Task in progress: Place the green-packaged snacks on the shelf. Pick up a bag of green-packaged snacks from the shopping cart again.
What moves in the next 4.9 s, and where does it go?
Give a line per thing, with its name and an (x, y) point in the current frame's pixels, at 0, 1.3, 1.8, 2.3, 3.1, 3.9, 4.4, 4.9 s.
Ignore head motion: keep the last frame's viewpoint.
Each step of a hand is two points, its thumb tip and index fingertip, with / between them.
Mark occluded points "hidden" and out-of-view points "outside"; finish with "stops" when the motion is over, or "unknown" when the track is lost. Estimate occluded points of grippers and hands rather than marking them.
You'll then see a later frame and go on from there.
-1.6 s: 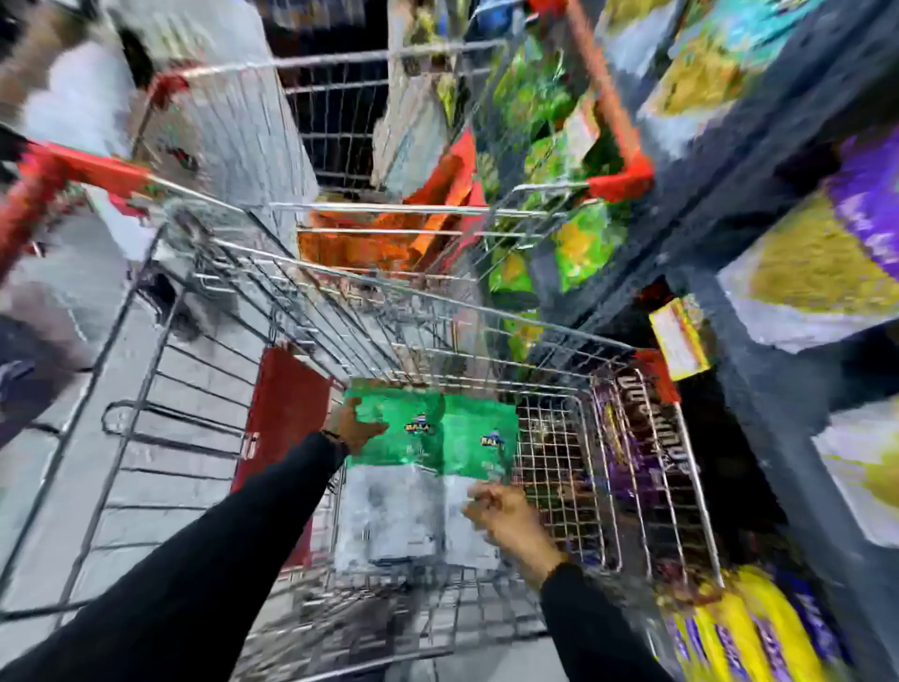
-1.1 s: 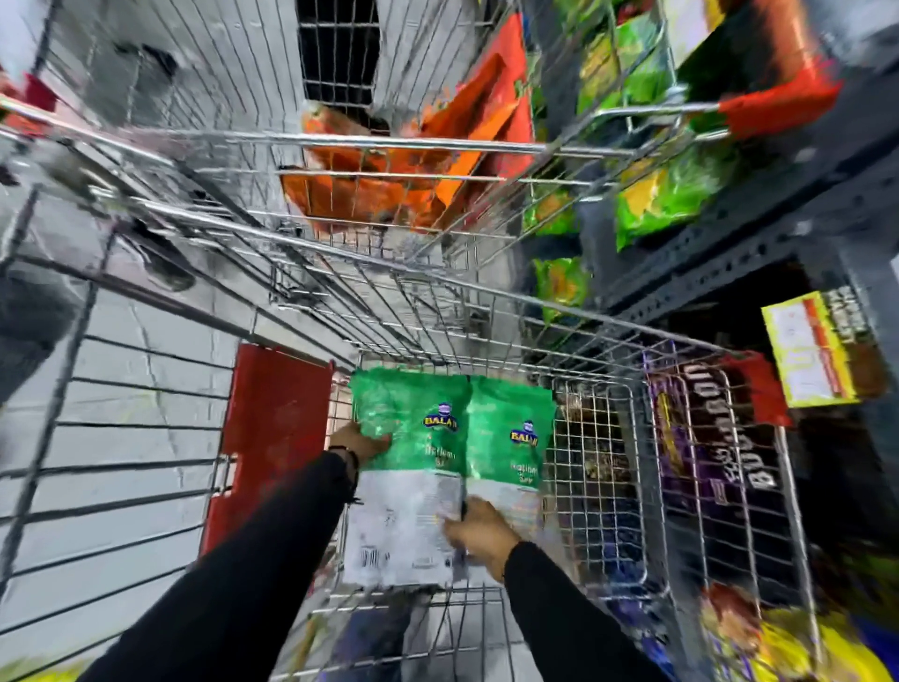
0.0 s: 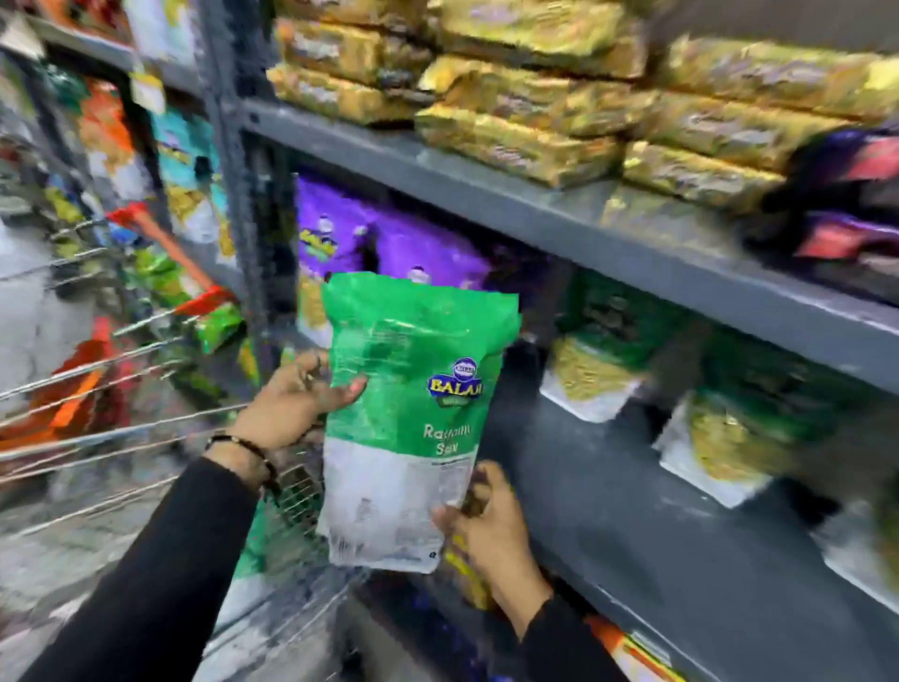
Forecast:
green Balaji Ratlami Sev bag: (405, 419) (584, 407) (600, 410) (595, 405) hidden hidden hidden (591, 405)
green Balaji Ratlami Sev bag: (247, 562) (247, 562) (247, 562) (247, 562) (247, 562) (218, 597) (182, 528) (324, 453)
left hand: (366, 384)/(351, 377) (593, 436)/(584, 378) (576, 355)/(563, 345) (556, 365)/(549, 352) (170, 504)/(160, 515) (187, 566)/(178, 589) (160, 508)/(139, 518) (293, 432)/(254, 421)
right hand: (435, 522)/(453, 490) (527, 463)/(576, 439) (626, 467)/(626, 446) (629, 471)/(643, 467) (247, 539)/(236, 528) (238, 596)/(243, 595) (201, 549)/(209, 535) (336, 512)/(350, 480)

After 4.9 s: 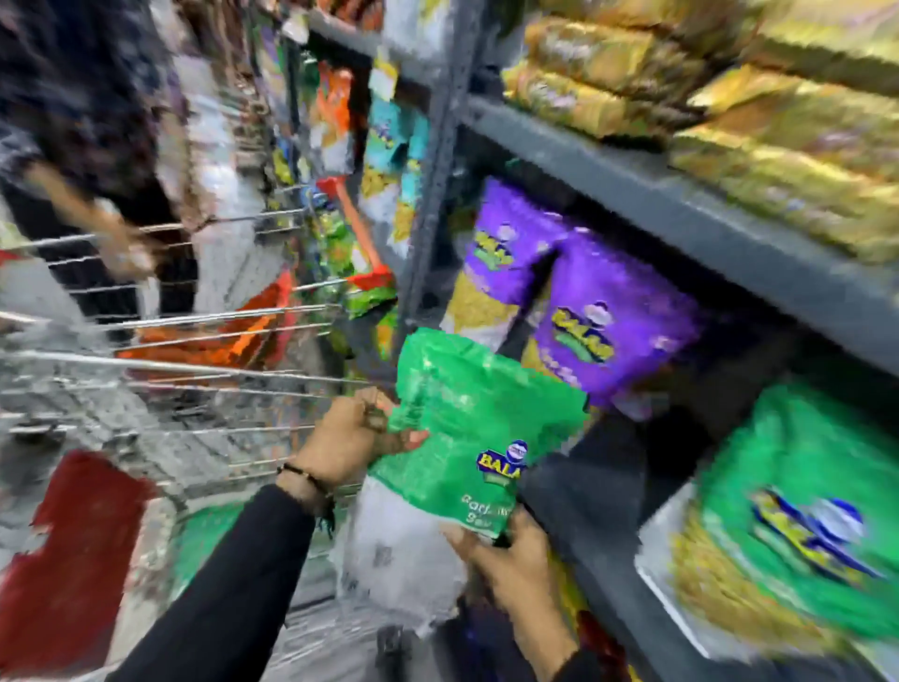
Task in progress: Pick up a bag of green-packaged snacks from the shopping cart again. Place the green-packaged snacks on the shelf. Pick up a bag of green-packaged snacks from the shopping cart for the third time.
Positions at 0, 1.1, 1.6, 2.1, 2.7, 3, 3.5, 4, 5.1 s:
green Balaji Ratlami Sev bag: (449, 478) outside outside outside outside outside stops
green Balaji Ratlami Sev bag: (208, 562) (208, 562) (208, 562) (208, 562) (208, 562) (208, 562) (208, 562) (222, 576) (261, 462)
left hand: (426, 445)/(395, 423) outside outside outside outside outside (270, 503)/(258, 488) (211, 541)/(194, 549) (242, 429)/(203, 448)
right hand: (442, 543)/(463, 512) outside outside outside outside outside (369, 513)/(362, 504) (272, 571)/(276, 548) (289, 512)/(289, 486)

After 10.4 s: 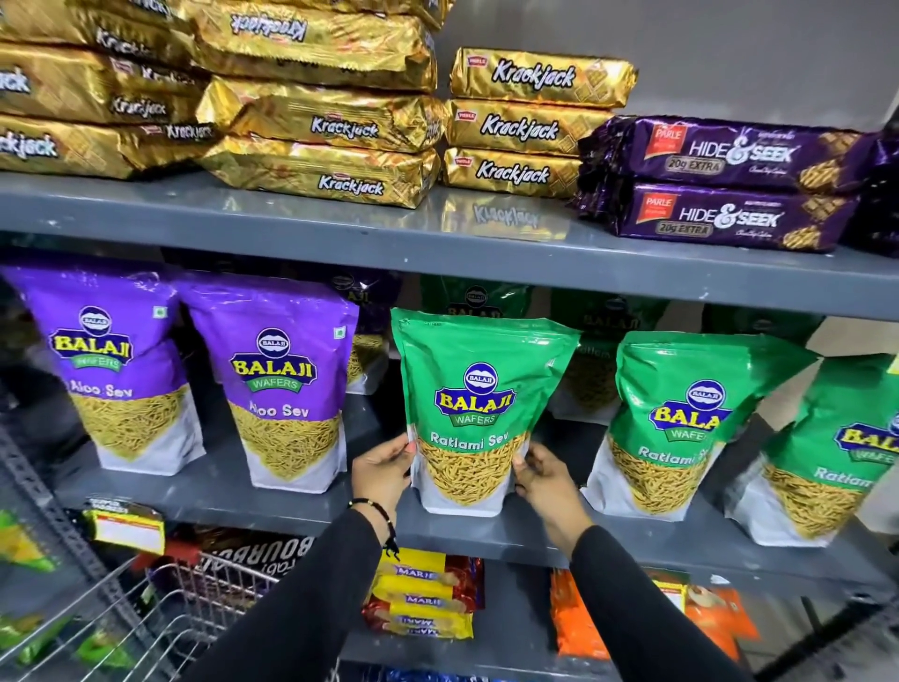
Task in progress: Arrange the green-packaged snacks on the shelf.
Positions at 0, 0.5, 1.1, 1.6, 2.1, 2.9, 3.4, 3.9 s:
green Balaji Ratlami Sev bag: (677, 425) (677, 425) (677, 425) (667, 423) (644, 430) (655, 430) (647, 431) (647, 431)
left hand: (413, 455)/(410, 439) (413, 449)/(409, 435) (571, 458)/(584, 455) (625, 443)/(623, 433) (605, 454)/(598, 440) (636, 462)/(607, 452) (797, 471)/(754, 441) (805, 474)/(770, 457)
right hand: (511, 457)/(503, 448) (512, 455)/(505, 444) (669, 490)/(673, 485) (709, 475)/(703, 450) (682, 483)/(677, 462) (701, 486)/(701, 462) (876, 498)/(891, 479) (876, 489)/(850, 473)

